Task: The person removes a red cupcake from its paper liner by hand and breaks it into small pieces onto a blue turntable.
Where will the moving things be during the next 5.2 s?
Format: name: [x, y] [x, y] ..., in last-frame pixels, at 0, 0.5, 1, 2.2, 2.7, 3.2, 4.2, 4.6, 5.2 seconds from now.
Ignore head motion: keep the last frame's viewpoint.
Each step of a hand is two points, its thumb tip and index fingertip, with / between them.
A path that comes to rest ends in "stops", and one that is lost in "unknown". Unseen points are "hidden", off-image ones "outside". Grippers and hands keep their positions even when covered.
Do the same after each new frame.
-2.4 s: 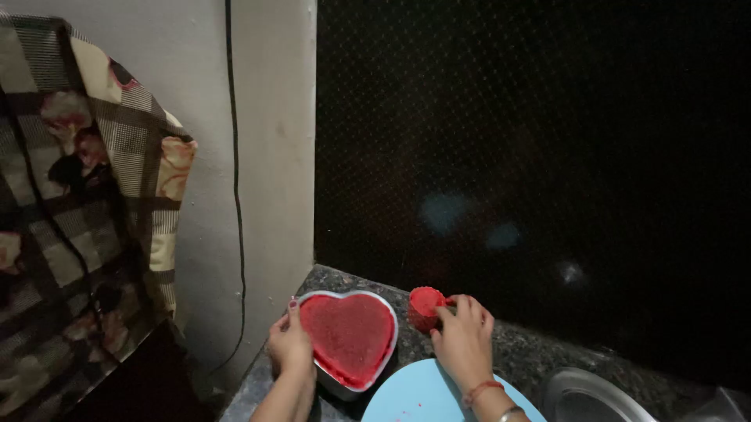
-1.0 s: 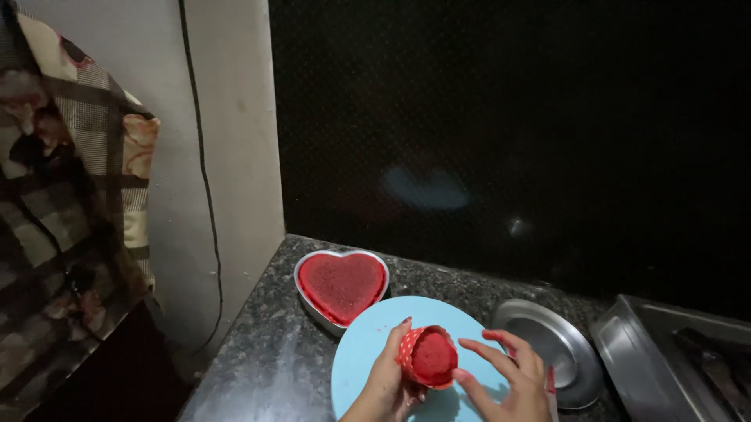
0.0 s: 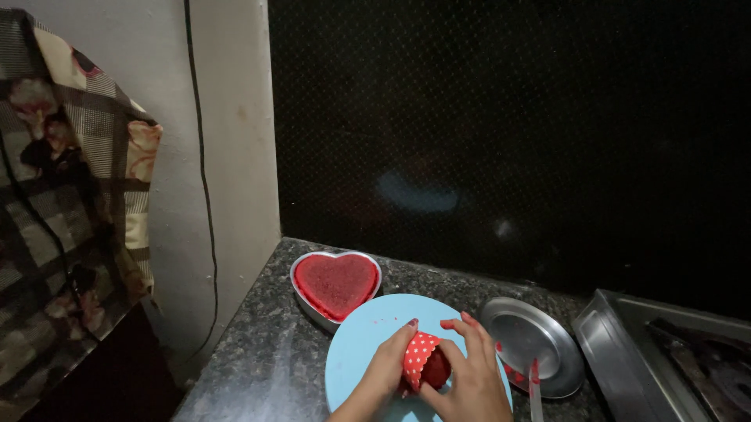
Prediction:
red cupcake: [433, 366] [427, 359] [417, 349] [425, 353] [423, 349] [417, 348] [434, 369] [428, 367] [427, 366]
red polka-dot paper liner: [422, 361] [418, 354] [410, 349] [416, 352] [413, 349] [409, 347] [424, 365] [420, 363] [418, 361]
knife with mint-green handle: [535, 396] [535, 396] [535, 396] outside outside outside [471, 416] outside outside
left hand: [409, 321]/[426, 343] [399, 313]/[430, 346] [374, 312]/[417, 334] [383, 317]/[422, 343] [380, 315]/[418, 336] [374, 314]/[410, 333] [413, 321]/[426, 354] [404, 320]/[420, 342] [402, 325]/[417, 331]
right hand: [425, 387]/[433, 346] [422, 381]/[433, 343] [548, 407]/[568, 390] outside outside/[572, 419] outside [501, 382]/[467, 350] [493, 409]/[467, 378] [446, 418]/[439, 408]

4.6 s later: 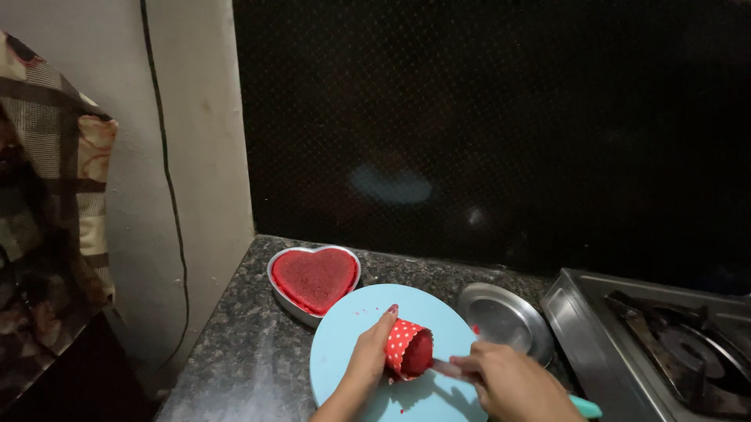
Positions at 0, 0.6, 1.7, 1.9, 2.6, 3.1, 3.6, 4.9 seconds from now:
red cupcake: [415, 353] [415, 352] [426, 350] [416, 344] [398, 337] [411, 347] [418, 359] [412, 354]
red polka-dot paper liner: [407, 349] [406, 348] [416, 352] [415, 345] [397, 338] [409, 345] [416, 352] [409, 351]
knife with mint-green handle: [505, 384] [447, 394] [448, 323] [453, 314] [495, 343] [508, 359] [505, 366] [489, 379]
left hand: [390, 309]/[406, 329] [389, 313]/[403, 319] [394, 308]/[419, 354] [383, 301]/[425, 340] [370, 309]/[404, 317] [389, 298]/[422, 326] [406, 304]/[419, 331] [395, 304]/[417, 330]
right hand: [479, 387]/[454, 360] [435, 400]/[428, 391] [436, 329]/[442, 318] [442, 331]/[447, 336] [476, 345]/[467, 322] [484, 353]/[460, 329] [471, 359]/[460, 341] [471, 379]/[451, 360]

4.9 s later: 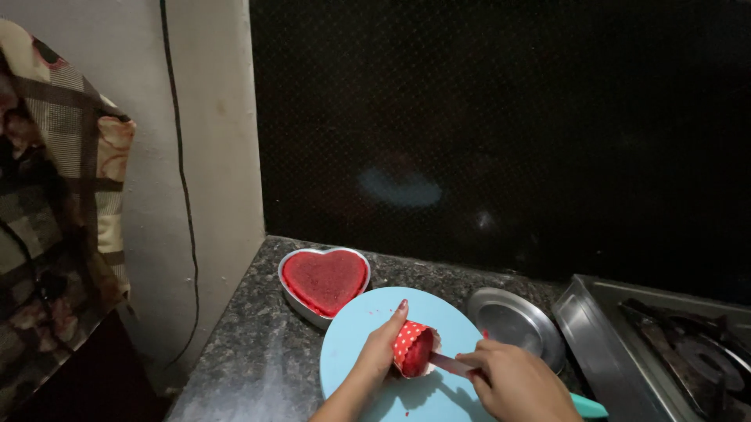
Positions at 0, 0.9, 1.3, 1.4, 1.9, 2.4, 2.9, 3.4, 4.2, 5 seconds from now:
red cupcake: [417, 353] [403, 335] [405, 334] [405, 334] [411, 338] [415, 345] [422, 347] [424, 350] [446, 351] [449, 360]
red polka-dot paper liner: [414, 349] [400, 333] [401, 332] [402, 332] [403, 334] [407, 341] [411, 342] [412, 345] [399, 336] [399, 338]
knife with mint-green handle: [493, 377] [494, 364] [454, 338] [435, 337] stops
left hand: [401, 303]/[422, 330] [365, 297]/[404, 312] [375, 303]/[399, 315] [374, 304]/[400, 315] [380, 303]/[416, 316] [384, 305]/[420, 322] [390, 306]/[416, 325] [392, 307]/[414, 321] [373, 301]/[411, 321] [372, 301]/[412, 319]
right hand: [475, 377]/[456, 359] [498, 369]/[496, 358] [456, 345]/[450, 325] [441, 338]/[437, 317] [409, 355]/[419, 319] [413, 368]/[422, 320] [408, 362]/[420, 329] [410, 363]/[423, 333] [465, 369]/[446, 338] [466, 348]/[450, 343]

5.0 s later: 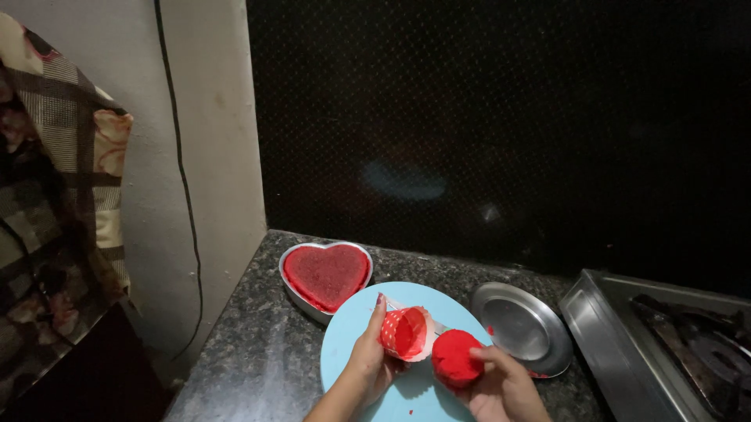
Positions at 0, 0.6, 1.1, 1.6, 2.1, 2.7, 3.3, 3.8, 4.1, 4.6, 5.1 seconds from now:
red cupcake: [458, 358] [464, 355] [466, 354] [456, 350] [455, 352] [463, 361] [456, 368] [453, 365] [458, 365] [448, 355] [436, 371]
red polka-dot paper liner: [406, 334] [399, 332] [392, 336] [394, 336] [397, 325] [396, 316] stops
left hand: [379, 297]/[419, 315] [367, 297]/[417, 315] [364, 297]/[419, 312] [367, 297]/[419, 313] [359, 297]/[407, 306] [383, 308]/[396, 305] [387, 309]/[399, 303] [388, 307]/[400, 304] [389, 309]/[401, 304] [390, 310]/[404, 305] [383, 308]/[405, 308]
right hand: [476, 346]/[458, 340] [477, 341]/[464, 340] [471, 349]/[471, 335] [466, 359]/[459, 330] [470, 351]/[457, 338] [490, 335]/[445, 343] [461, 346]/[451, 343] [456, 352]/[443, 343] [462, 352]/[448, 343] [441, 367]/[452, 332] [419, 392]/[440, 323]

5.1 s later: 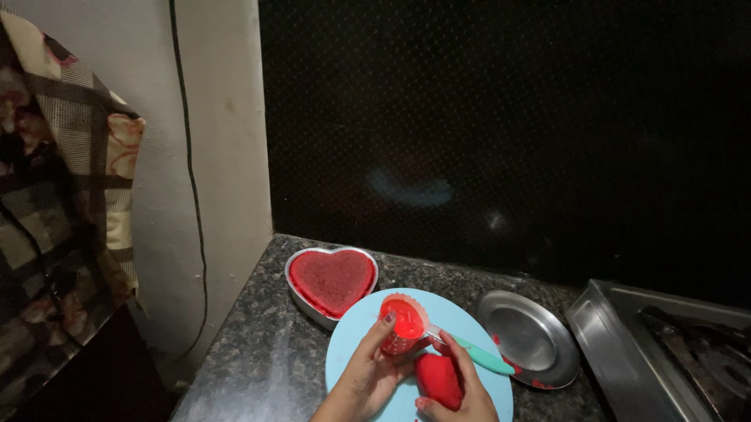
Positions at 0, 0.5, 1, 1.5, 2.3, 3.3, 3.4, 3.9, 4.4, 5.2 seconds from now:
red cupcake: [439, 381] [436, 369] [436, 369] [436, 369] [436, 369] [436, 369] [436, 369] [418, 344] [407, 337] [408, 335]
red polka-dot paper liner: [402, 324] [393, 316] [396, 318] [399, 319] [419, 327] [474, 270] [474, 270] [474, 270] [465, 266] [456, 288]
knife with mint-green handle: [453, 341] [453, 341] [457, 346] [540, 347] stops
left hand: [386, 316]/[409, 317] [374, 312]/[393, 308] [378, 313]/[397, 308] [379, 313]/[401, 314] [391, 323]/[417, 313] [415, 343]/[418, 326] [421, 353]/[419, 328] [420, 345]/[421, 328] [390, 317]/[411, 324] [389, 323]/[407, 313]
right hand: [422, 402]/[444, 332] [443, 346]/[465, 308] [471, 366]/[468, 339] [542, 361]/[551, 344] [414, 361]/[413, 283] [457, 306]/[479, 288] [453, 345]/[460, 328] [435, 347]/[436, 322] [441, 282]/[454, 265] [447, 296]/[458, 277]

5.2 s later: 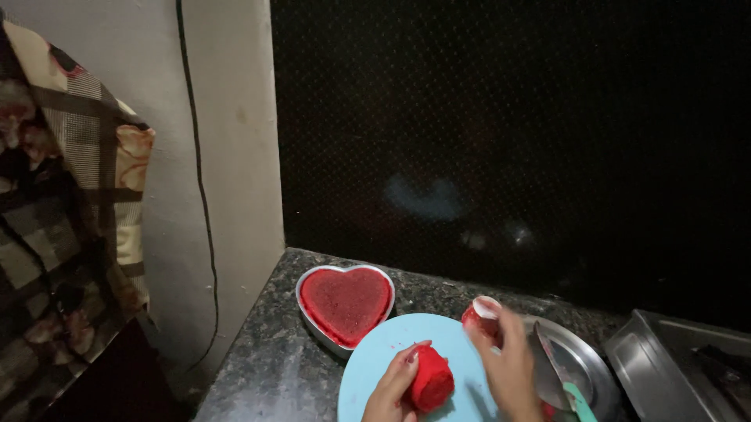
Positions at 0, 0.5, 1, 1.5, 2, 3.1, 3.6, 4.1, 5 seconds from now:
red cupcake: [429, 377] [438, 376] [441, 378] [444, 383] [447, 387] [447, 385] [458, 386] [454, 383] [448, 393]
left hand: [408, 356]/[427, 345] [426, 373]/[430, 349] [428, 370]/[433, 349] [437, 385]/[436, 354] [431, 390]/[433, 345] [430, 371]/[429, 342] [452, 393]/[445, 356] [446, 388]/[441, 356] [451, 399]/[445, 360]
right hand: [472, 327]/[484, 305] [431, 401]/[457, 352] [442, 397]/[458, 365] [449, 402]/[453, 362] [445, 398]/[458, 359] [435, 415]/[454, 355] [467, 397]/[466, 373] [463, 403]/[464, 367] [461, 410]/[462, 374]

